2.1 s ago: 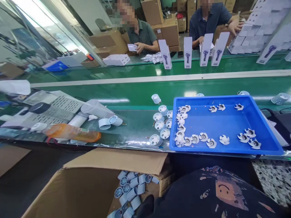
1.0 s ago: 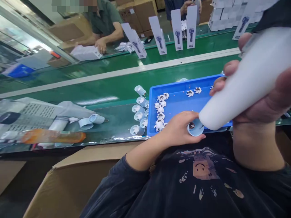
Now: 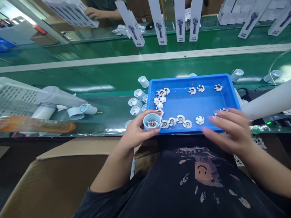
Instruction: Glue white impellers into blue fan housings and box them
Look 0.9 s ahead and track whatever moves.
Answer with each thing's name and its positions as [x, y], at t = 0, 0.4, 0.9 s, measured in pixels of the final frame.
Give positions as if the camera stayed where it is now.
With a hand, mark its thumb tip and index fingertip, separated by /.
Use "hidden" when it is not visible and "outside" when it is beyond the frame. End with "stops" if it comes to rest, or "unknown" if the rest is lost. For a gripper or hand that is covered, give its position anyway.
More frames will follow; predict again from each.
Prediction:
light blue fan housing: [152, 122] [150, 131] [169, 131]
white impeller: [200, 120] [203, 115] [173, 130]
left hand: [160, 129]/[157, 115] [159, 139]/[155, 122] [176, 137]/[172, 123]
right hand: [200, 122]/[199, 114] [203, 116]/[203, 113] [175, 129]/[169, 126]

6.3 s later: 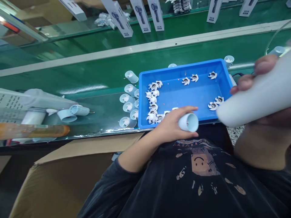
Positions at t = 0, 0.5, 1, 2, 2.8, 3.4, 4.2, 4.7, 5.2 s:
white glue dispenser bottle: hidden [253, 92] hidden hidden hidden hidden outside outside [268, 93]
light blue fan housing: [189, 123] [104, 129] [115, 132] [169, 130] [112, 82] stops
white impeller: hidden [170, 112] [178, 102] hidden hidden hidden hidden hidden hidden
left hand: [198, 138]/[197, 112] [82, 141]/[103, 113] [110, 141]/[111, 122] [166, 137]/[160, 121] unknown

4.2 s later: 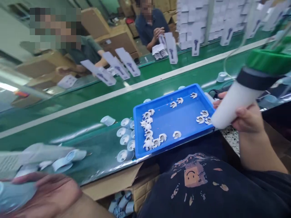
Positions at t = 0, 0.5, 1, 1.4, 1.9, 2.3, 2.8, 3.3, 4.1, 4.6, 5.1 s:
white glue dispenser bottle: [239, 97] [237, 96] [213, 107] [215, 107] [240, 97] [240, 97] [240, 97] [240, 97] hidden hidden hidden
light blue fan housing: [107, 121] [107, 121] [107, 121] [107, 121] [107, 121] [107, 121] [107, 121] [107, 121] [107, 121] [107, 121] [126, 111]
light blue fan housing: hidden [193, 139] [199, 142] [202, 143] [142, 159] [144, 159] [154, 149] [169, 146] [158, 139] [107, 118] [112, 117]
white impeller: [200, 119] [200, 119] [200, 119] [200, 119] [200, 119] [189, 113] [191, 123] [170, 139] [151, 142] hidden hidden
right hand: [237, 110]/[228, 95] [247, 102]/[220, 79] unknown

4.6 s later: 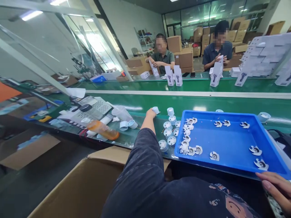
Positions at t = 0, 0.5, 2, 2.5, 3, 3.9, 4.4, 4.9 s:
light blue fan housing: hidden hidden hidden [132, 149] [234, 169] [243, 178] [238, 185] outside
left hand: [158, 112]/[155, 111] [176, 110]/[175, 106] unknown

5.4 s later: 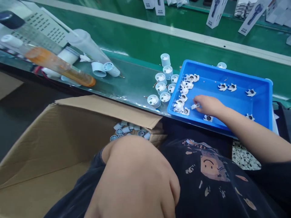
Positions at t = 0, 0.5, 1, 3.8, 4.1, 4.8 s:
light blue fan housing: [183, 147] [182, 123] [191, 121] [166, 59] stops
light blue fan housing: hidden hidden hidden [177, 97] [212, 114] [236, 140]
white impeller: [196, 106] [203, 105] [191, 121] hidden hidden hidden
right hand: [196, 107]/[194, 104] [206, 106]/[203, 104] [189, 121]/[188, 120] unknown

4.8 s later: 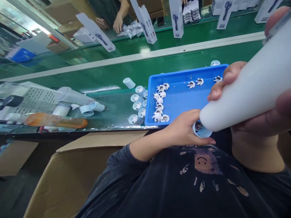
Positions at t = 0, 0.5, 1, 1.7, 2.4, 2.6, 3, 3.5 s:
light blue fan housing: [202, 128] [194, 129] [129, 124] [137, 122] [172, 127] [172, 124] [130, 93] [117, 80]
left hand: [215, 143]/[211, 123] [200, 146]/[204, 117] [120, 124]/[129, 113] [140, 128]/[137, 113] [176, 127]/[175, 117] [179, 127]/[176, 114] [140, 97]/[131, 93] [121, 80]/[116, 77]

